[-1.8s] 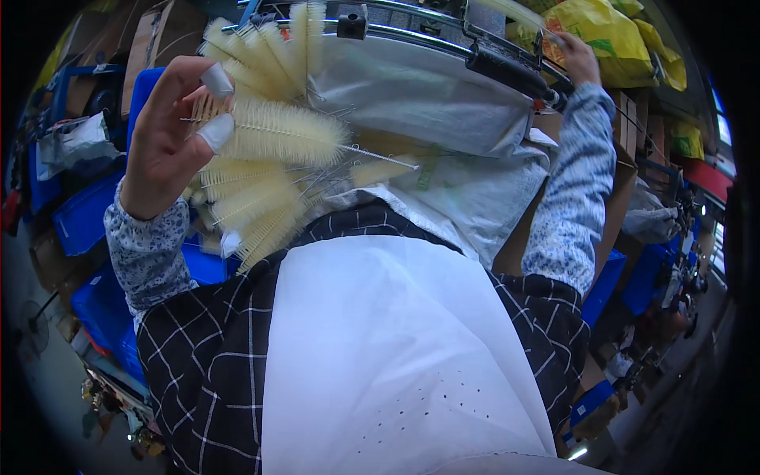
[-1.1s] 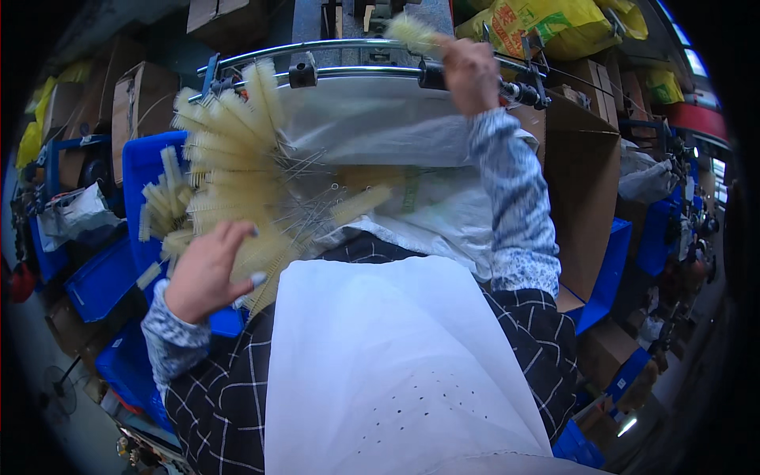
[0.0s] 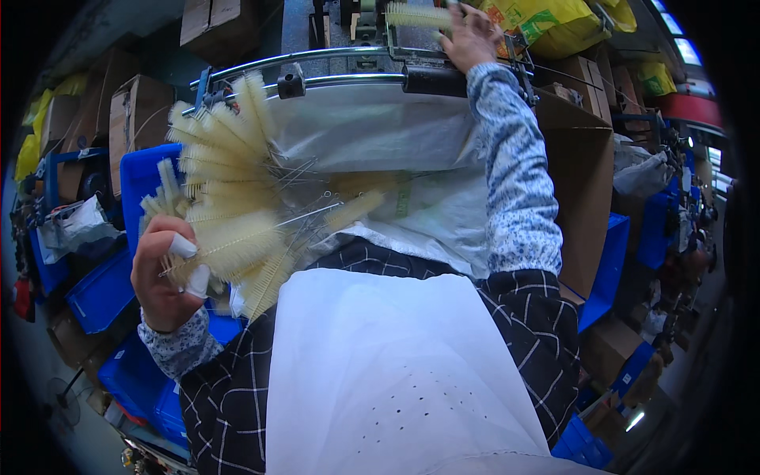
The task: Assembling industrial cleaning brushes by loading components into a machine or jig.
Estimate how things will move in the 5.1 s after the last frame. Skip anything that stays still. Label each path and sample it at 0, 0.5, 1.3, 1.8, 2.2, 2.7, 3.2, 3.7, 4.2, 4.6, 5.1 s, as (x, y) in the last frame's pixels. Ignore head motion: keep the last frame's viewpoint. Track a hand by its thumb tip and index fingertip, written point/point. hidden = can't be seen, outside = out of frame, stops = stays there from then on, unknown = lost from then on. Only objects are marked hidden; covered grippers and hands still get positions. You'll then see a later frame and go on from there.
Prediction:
cream bottle brush: (422, 17) (394, 12) (425, 13) (435, 95) (368, 182) stops
cream bottle brush: (237, 241) (223, 239) (225, 232) (291, 201) (334, 128) (413, 20) (415, 13) (405, 13) (338, 14) (423, 15) (454, 64)
cream bottle brush: hidden hidden hidden hidden hidden hidden (236, 221) (222, 209) (230, 212) (234, 217) (266, 214)
metal sliding carriage with black handle: (436, 80) (404, 76) (441, 78) (435, 78) (435, 78) (435, 78) (435, 78) (418, 78) (343, 78) (438, 80) (439, 82)
left hand: (207, 275)/(182, 245) (184, 274)/(157, 249) (169, 273)/(146, 240) (233, 217)/(232, 176) (279, 245)/(257, 190) (262, 307)/(258, 269) (216, 271)/(196, 234) (194, 262)/(171, 226) (206, 265)/(183, 224) (205, 265)/(186, 227) (227, 252)/(221, 198)
right hand: (453, 24)/(451, 7) (430, 32)/(438, 16) (463, 29)/(465, 17) (509, 106)/(492, 76) (386, 129)/(370, 118) (445, 36)/(435, 19) (446, 22)/(437, 8) (445, 34)/(453, 17) (383, 27)/(388, 17) (458, 35)/(462, 23) (520, 83)/(506, 65)

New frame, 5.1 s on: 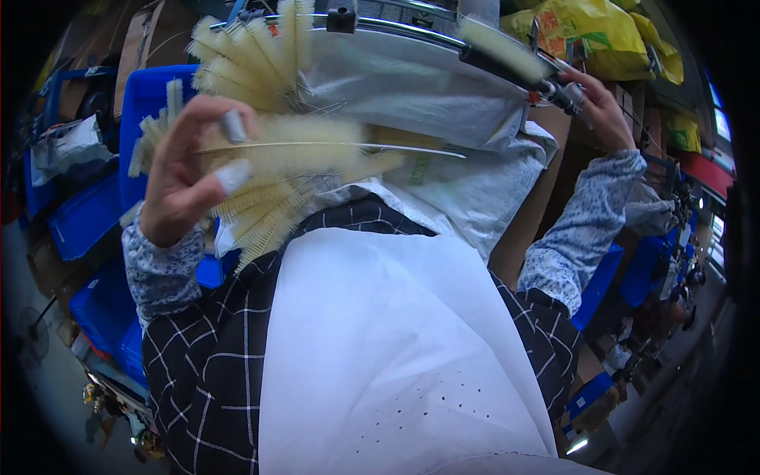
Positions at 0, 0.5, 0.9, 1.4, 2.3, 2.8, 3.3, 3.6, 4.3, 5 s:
cream bottle brush: (503, 50) (398, 142) (398, 142) (398, 142) (398, 142) (398, 142) (398, 142) (398, 142) (398, 142) hidden
cream bottle brush: (297, 145) (465, 10) outside (480, 2) outside outside outside (512, 7) (550, 9) (395, 147)
cream bottle brush: hidden hidden hidden (273, 219) (240, 196) (248, 190) (252, 171) (282, 160) (273, 186) (486, 1)
metal sliding carriage with black handle: (499, 67) (499, 67) (499, 67) (499, 67) (481, 53) (395, 28) (497, 60) stops
left hand: (239, 183)/(244, 117) (275, 253)/(263, 209) (271, 266)/(266, 216) (234, 265)/(262, 242) (208, 231)/(192, 193) (217, 232)/(194, 182) (192, 186)/(173, 135) (221, 164)/(213, 100) (219, 169)/(226, 110) (267, 255)/(257, 217)
right hand: (569, 88)/(560, 68) (493, 46)/(487, 29) (503, 20)/(502, 6) (502, 21)/(499, 5) (510, 21)/(521, 10) outside (537, 20)/(540, 18) (559, 45)/(554, 33) (593, 57)/(586, 46) (500, 26)/(492, 9)

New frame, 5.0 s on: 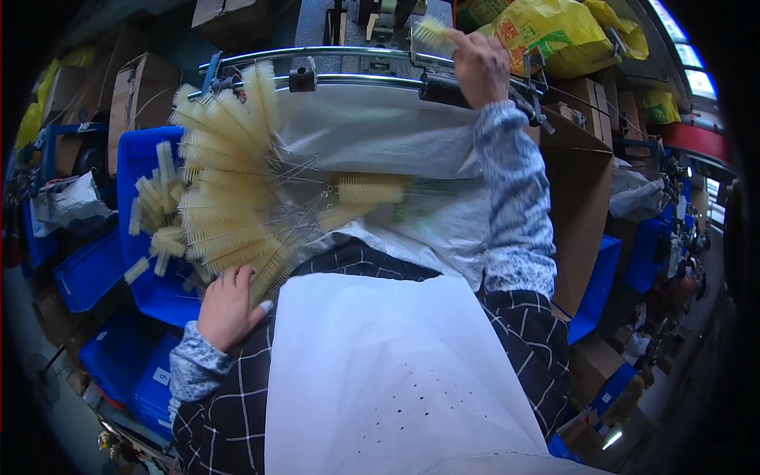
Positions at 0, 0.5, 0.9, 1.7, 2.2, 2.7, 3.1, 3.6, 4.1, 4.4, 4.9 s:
cream bottle brush: (433, 32) (421, 25) (425, 24) (430, 22) (419, 19) (359, 13) (445, 24) (485, 69) (385, 194) stops
cream bottle brush: hidden hidden (228, 250) (249, 236) (235, 233) (234, 229) (197, 236) (246, 231) (388, 67) (433, 28) (431, 24)
metal sliding carriage with black handle: (454, 90) (454, 90) (454, 90) (454, 90) (431, 87) (362, 79) (455, 89) stops
left hand: (264, 301)/(251, 268) (251, 305)/(249, 265) (205, 293)/(180, 255) (230, 276)/(209, 230) (212, 272)/(183, 232) (213, 269)/(178, 232) (167, 282)/(145, 250) (199, 267)/(196, 219) (250, 274)/(239, 231) (228, 284)/(233, 246) (208, 278)/(200, 247)
right hand: (450, 54)/(441, 39) (443, 37)/(433, 26) (448, 34)/(434, 21) (452, 37)/(457, 14) (458, 45)/(468, 30) (396, 33)/(407, 20) (479, 43)/(484, 33) (540, 104)/(531, 87) (422, 95)/(413, 74) (460, 45)/(454, 27) (456, 41)/(448, 24)

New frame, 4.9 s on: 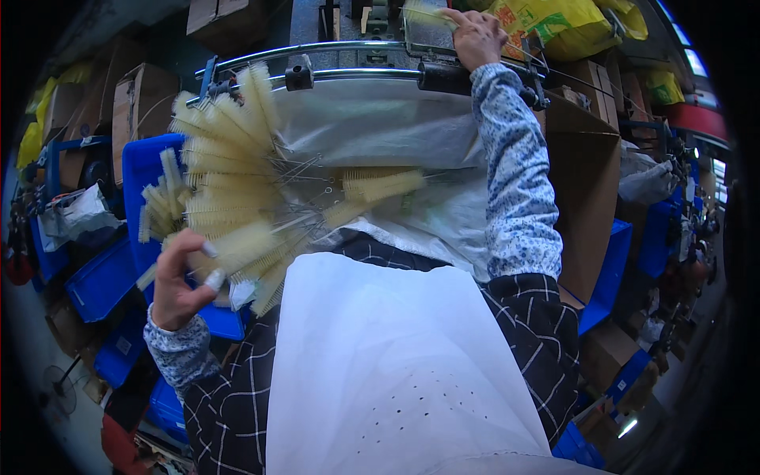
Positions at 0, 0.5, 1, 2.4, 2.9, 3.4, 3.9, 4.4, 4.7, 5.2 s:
cream bottle brush: (427, 13) (439, 15) (367, 4) hidden (393, 175) (393, 175) hidden hidden hidden hidden
cream bottle brush: (237, 248) (214, 229) (214, 234) (328, 200) (434, 18) (432, 11) (417, 8) (366, 6) (441, 12) (465, 66)
cream bottle brush: hidden hidden hidden hidden (237, 230) (209, 230) (221, 226) (222, 216) (204, 212) (260, 193)
metal sliding carriage with black handle: (451, 77) (452, 78) (376, 69) (459, 77) (459, 77) (459, 77) (430, 73) (374, 71) (454, 75) (458, 80)
left hand: (218, 280)/(208, 249) (175, 278)/(150, 239) (165, 296)/(142, 251) (299, 222)/(280, 165) (222, 253)/(213, 222) (172, 256)/(151, 227) (165, 255)/(154, 218) (165, 248)/(155, 209) (133, 258)/(140, 207) (186, 196)/(199, 152)
right hand: (455, 29)/(445, 12) (474, 38)/(486, 22) (410, 24)/(419, 11) (372, 177)/(355, 149) (460, 33)/(451, 17) (459, 21)/outside (458, 32)/(466, 16) (410, 26)/(418, 11) (480, 33)/(484, 21) (533, 88)/(521, 68)

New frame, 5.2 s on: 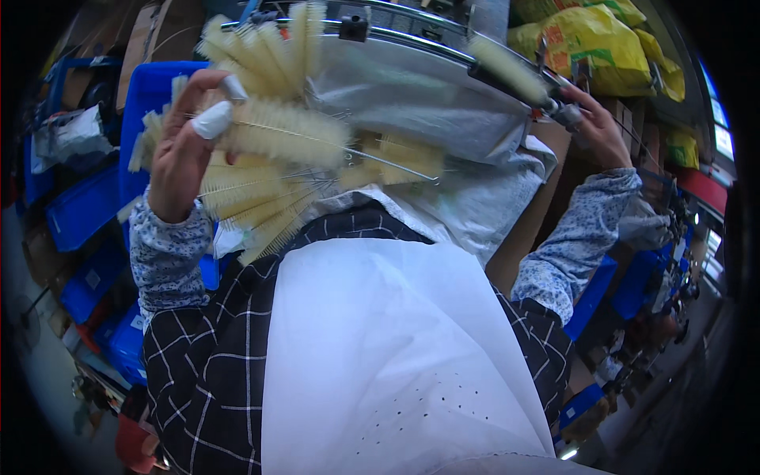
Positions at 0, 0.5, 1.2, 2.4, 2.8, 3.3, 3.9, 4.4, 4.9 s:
cream bottle brush: (508, 68) (417, 146) (417, 146) (417, 146) (417, 146) (417, 146) (417, 146) hidden hidden
cream bottle brush: (289, 133) (483, 20) (494, 13) (485, 6) outside (494, 9) (480, 93) (424, 140) (424, 140)
cream bottle brush: hidden hidden (220, 177) (234, 152) (239, 155) (217, 163) (349, 153) (500, 24) (492, 14)
metal sliding carriage with black handle: (506, 81) (506, 81) (506, 81) (485, 70) (404, 38) (493, 73) (504, 76) stops
left hand: (205, 118)/(232, 74) (250, 201)/(248, 146) (171, 216)/(157, 170) (164, 183)/(161, 134) (169, 191)/(160, 140) (142, 203)/(136, 160) (281, 157)/(294, 109) (242, 221)/(232, 185) (223, 212)/(218, 186)
right hand: (569, 108)/(563, 86) (502, 55)/(497, 41) (512, 28)/(503, 10) (517, 38)/(529, 26) (452, 6)/outside (525, 38)/(530, 30) (548, 125)/(536, 100) (516, 51)/(510, 37) (509, 36)/(507, 23)

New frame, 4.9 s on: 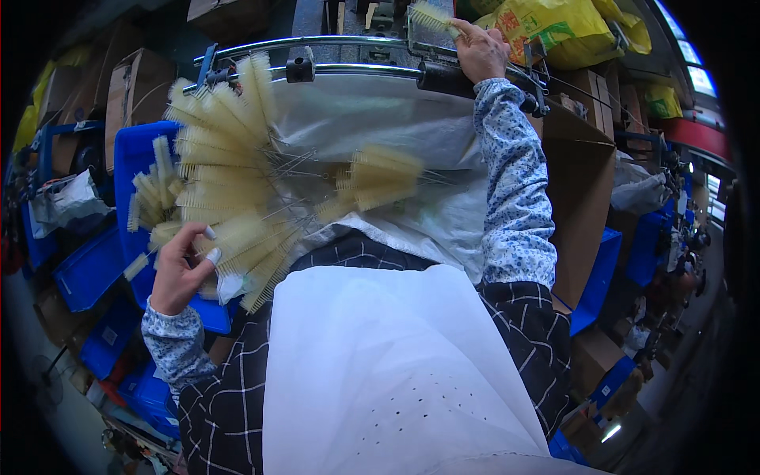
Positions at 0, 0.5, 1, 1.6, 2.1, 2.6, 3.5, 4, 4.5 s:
cream bottle brush: (436, 18) (445, 13) (396, 2) (424, 10) (477, 26) (388, 164) stops
cream bottle brush: (232, 237) (196, 233) (196, 223) (194, 224) (237, 200) (342, 111) (439, 20) (443, 14) (384, 1)
metal sliding carriage with black handle: (451, 78) (453, 80) (403, 70) (431, 75) (457, 82) (457, 82) (457, 82) (455, 79) (391, 68)
left hand: (215, 261)/(207, 238) (160, 261)/(143, 231) (161, 250)/(144, 219) (143, 256)/(135, 216) (177, 218)/(173, 177) (271, 238)/(260, 200) (186, 290)/(172, 253) (167, 282)/(149, 251) (164, 282)/(144, 251)
right hand: (458, 36)/(454, 23) (477, 30)/(484, 13) (436, 27)/(445, 14) (461, 35)/(469, 21) (531, 57)/(523, 43) (393, 121)/(379, 106) (466, 37)/(458, 21) (477, 43)/(491, 22) (425, 27)/(435, 12)

